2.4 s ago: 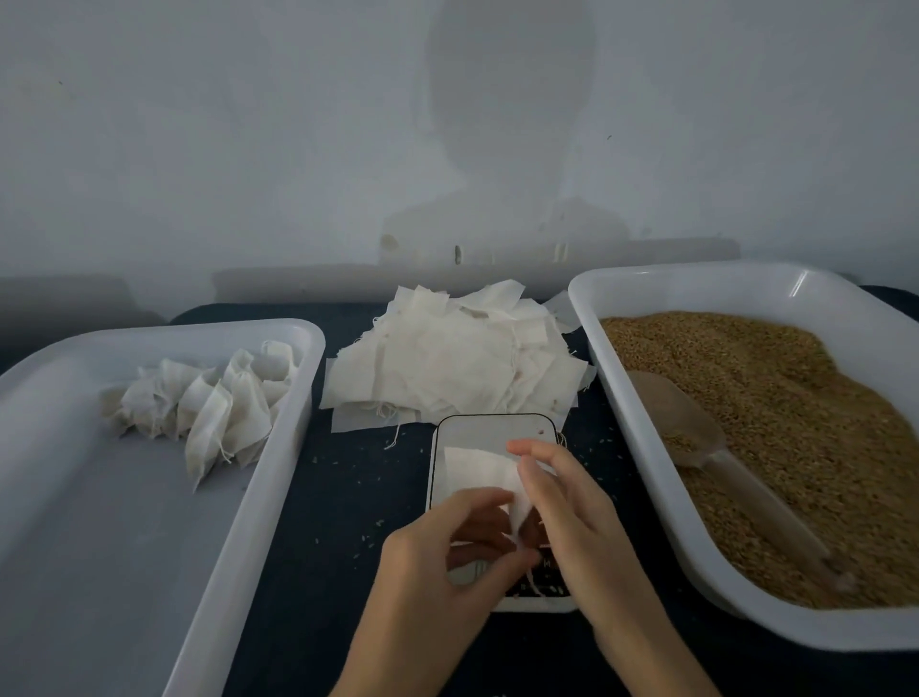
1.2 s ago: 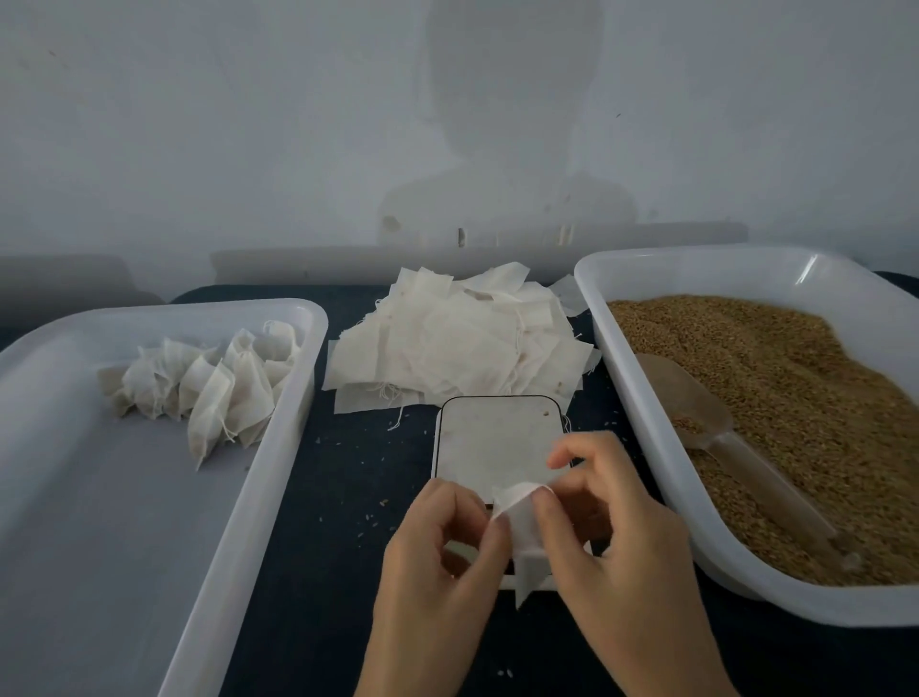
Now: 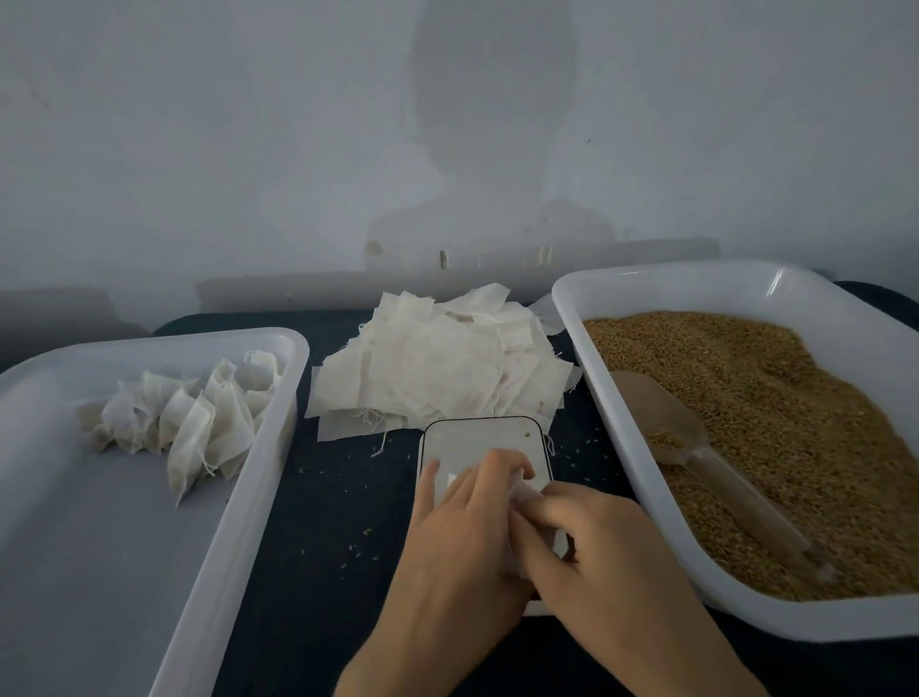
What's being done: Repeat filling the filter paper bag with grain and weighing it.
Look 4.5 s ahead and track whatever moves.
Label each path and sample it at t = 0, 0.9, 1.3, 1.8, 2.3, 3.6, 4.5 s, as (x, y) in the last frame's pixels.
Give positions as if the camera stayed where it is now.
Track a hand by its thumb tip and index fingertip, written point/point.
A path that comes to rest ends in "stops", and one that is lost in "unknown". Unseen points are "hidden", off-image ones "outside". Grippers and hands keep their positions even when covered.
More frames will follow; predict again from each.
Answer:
clear plastic scoop: (696, 453) (717, 388) (727, 375) (692, 398) (654, 406) stops
white filter paper bag: (521, 514) (521, 523) (502, 519) (483, 448) (493, 447) (507, 456) (503, 456)
left hand: (537, 549)/(544, 487) (547, 544)/(546, 489) (527, 532)/(533, 496) (511, 465)/(499, 417) (519, 471)/(505, 414) (522, 474)/(518, 424) (523, 475)/(518, 427)
right hand: (491, 506)/(484, 544) (707, 385)/(756, 410) (733, 405)/(741, 408) (730, 429)/(679, 398) (705, 429)/(630, 367) (678, 420)/(610, 364) (700, 424)/(615, 370)

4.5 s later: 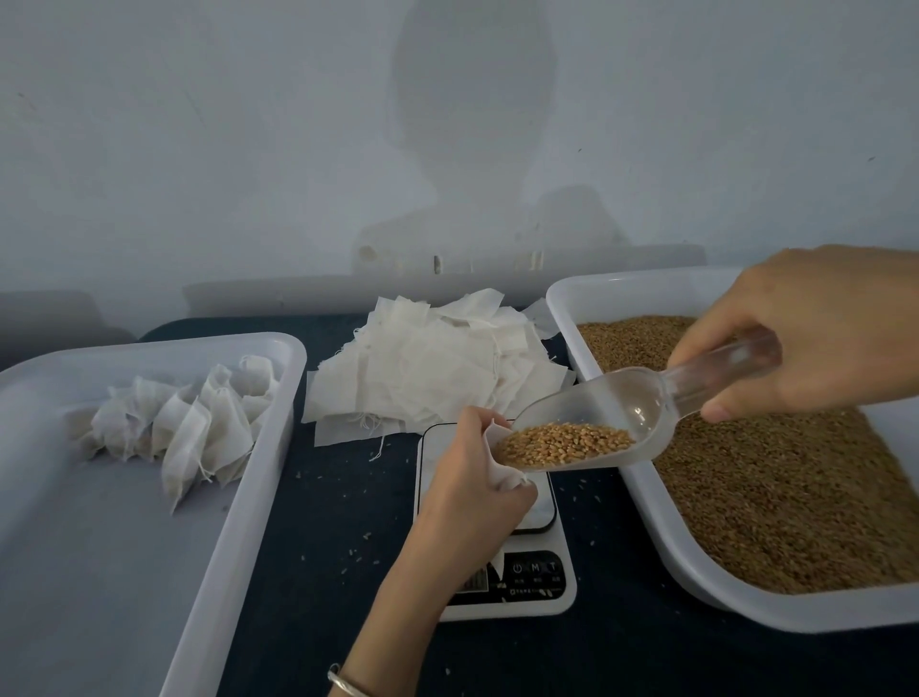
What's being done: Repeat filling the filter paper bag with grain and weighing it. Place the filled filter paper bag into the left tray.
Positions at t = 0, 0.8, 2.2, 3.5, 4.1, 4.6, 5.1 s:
clear plastic scoop: (653, 405) (680, 375) (679, 401) (664, 440) stops
white filter paper bag: (503, 460) (470, 446) (440, 466) (307, 378) (158, 448) (164, 469) (164, 469)
white filter paper bag: hidden hidden hidden hidden hidden (467, 307) (585, 377)
left hand: (522, 478)/(517, 431) (518, 448)/(480, 381) (351, 437)/(340, 406) (287, 332)/(301, 358) (145, 425)/(153, 442) (257, 308)/(243, 288) (530, 376)/(539, 397)
right hand: (699, 426)/(616, 375) (676, 409)/(679, 387) (681, 432)/(682, 414) (449, 360)/(446, 331) (403, 402)/(418, 365) (462, 312)/(449, 298) (638, 344)/(631, 327)

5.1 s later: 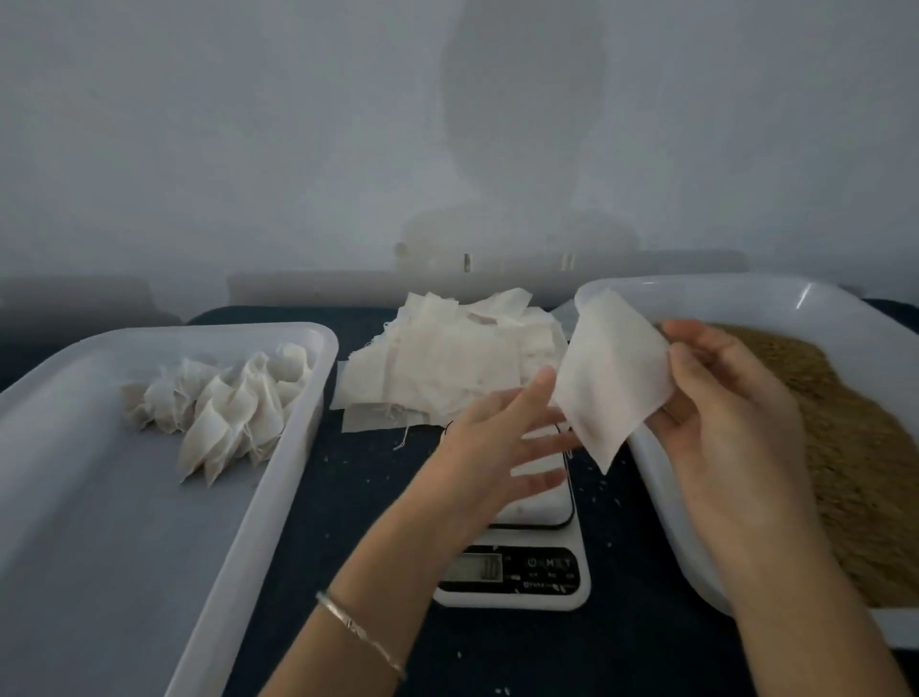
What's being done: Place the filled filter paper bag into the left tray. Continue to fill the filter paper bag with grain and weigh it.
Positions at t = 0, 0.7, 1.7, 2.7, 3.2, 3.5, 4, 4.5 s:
clear plastic scoop: (690, 446) (690, 446) (690, 446) (690, 446) (690, 446) (690, 446) (751, 422) (732, 427)
white filter paper bag: (610, 377) (510, 465) (511, 487) (515, 526) (555, 531) (577, 490) (645, 491) (644, 500)
left hand: (555, 373)/(563, 395) (535, 493)/(512, 536) (514, 508)/(512, 544) (532, 549)/(549, 490) (599, 561)/(574, 492) (608, 509)/(599, 471) (665, 510)/(691, 475) (662, 518)/(685, 453)
right hand: (666, 346)/(659, 328) (512, 498)/(496, 488) (524, 506)/(522, 502) (520, 508)/(506, 517) (550, 495)/(576, 566) (696, 423)/(705, 441) (759, 418)/(790, 440) (728, 432)/(750, 450)

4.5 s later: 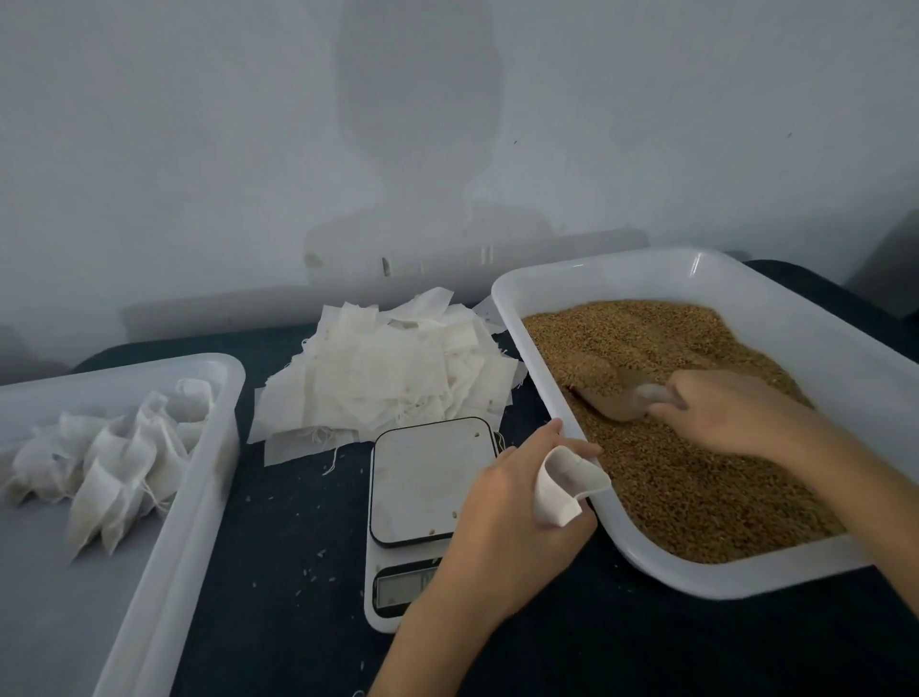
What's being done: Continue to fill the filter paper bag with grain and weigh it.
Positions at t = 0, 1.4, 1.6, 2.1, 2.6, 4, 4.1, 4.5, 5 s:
clear plastic scoop: (642, 398) (548, 421) (554, 423) (551, 420) (554, 421) (585, 376) (596, 359) (606, 379) (602, 386)
white filter paper bag: (566, 486) (448, 460) (457, 464) (462, 470) (458, 473) (398, 425) (418, 425) (386, 452) (369, 474)
left hand: (583, 501)/(597, 433) (454, 473)/(437, 439) (461, 474)/(446, 444) (469, 486)/(457, 446) (469, 489)/(456, 454) (421, 401)/(389, 375) (447, 407)/(406, 366) (317, 404)/(317, 359) (223, 461)/(250, 428)
right hand: (640, 403)/(660, 418) (632, 424)/(548, 367) (611, 436)/(541, 373) (608, 433)/(537, 376) (614, 436)/(549, 384) (608, 416)/(590, 392) (598, 387)/(596, 367) (604, 407)/(608, 395) (602, 414)/(609, 412)

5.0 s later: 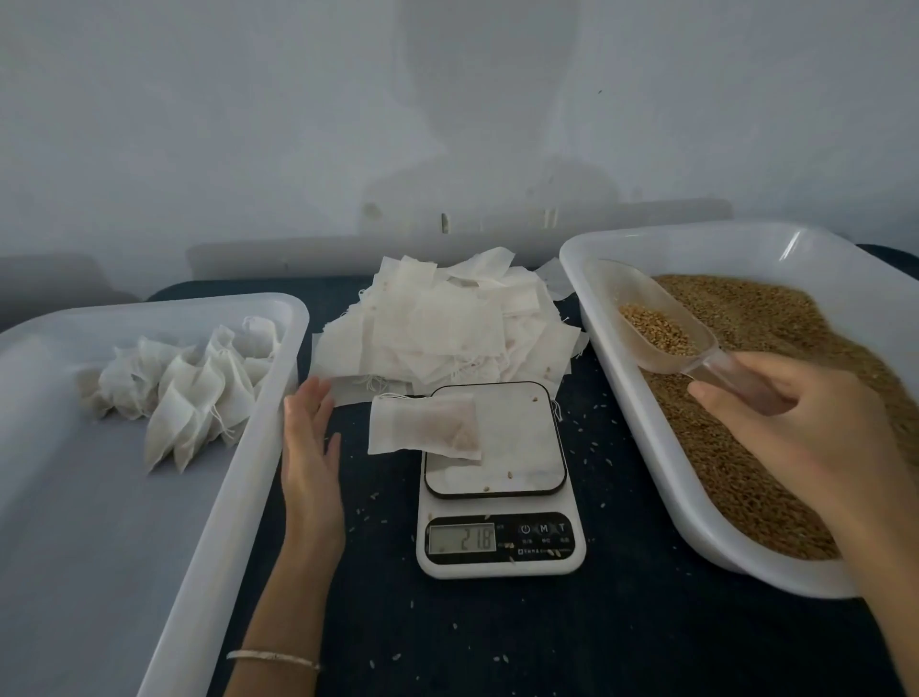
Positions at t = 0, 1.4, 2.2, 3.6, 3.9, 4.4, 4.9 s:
clear plastic scoop: (699, 358) (696, 359) (707, 362) (711, 325) (725, 337) (723, 360) (722, 363)
white filter paper bag: (425, 427) (528, 405) (526, 417) (510, 402) (538, 421) stops
left hand: (290, 397)/(314, 369) (504, 374)/(506, 372) (510, 380)/(514, 379) (487, 364)/(492, 367) (465, 341)/(468, 354) (343, 407)/(365, 425) (343, 402)/(365, 420)
right hand: (686, 390)/(696, 388) (719, 395)/(669, 331) (761, 393)/(682, 342) (736, 366)/(700, 334) (707, 368)/(717, 358) (708, 382)/(715, 378) (707, 380)/(720, 375)

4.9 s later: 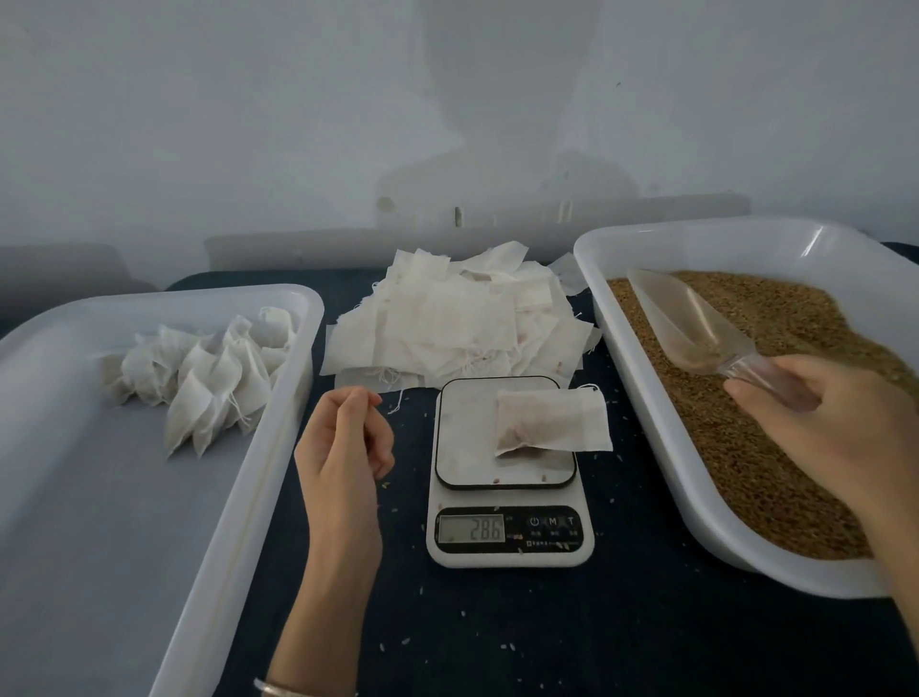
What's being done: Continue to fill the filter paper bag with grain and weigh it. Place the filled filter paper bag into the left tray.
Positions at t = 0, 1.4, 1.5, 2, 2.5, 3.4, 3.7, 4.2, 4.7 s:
clear plastic scoop: (737, 361) (706, 384) stops
white filter paper bag: (553, 421) (592, 414) (589, 395) (151, 301) (188, 399) (158, 407) stops
white filter paper bag: hidden hidden hidden hidden (457, 316) (535, 218) (546, 235) (518, 457) (510, 493)
left hand: (357, 393)/(378, 410) (586, 424)/(599, 386) (560, 407)/(573, 381) (135, 273)/(151, 284) (199, 386)/(197, 379) (496, 330)/(501, 341) (468, 328)/(509, 337) (483, 469)/(483, 504) (502, 478)/(525, 513)
right hand: (721, 378)/(735, 373) (700, 408)/(694, 364) (707, 386)/(697, 345) (452, 323)/(446, 298) (480, 325)/(482, 334) (540, 231)/(532, 278) (578, 230)/(555, 239) (551, 461)/(597, 380) (492, 513)/(485, 451)

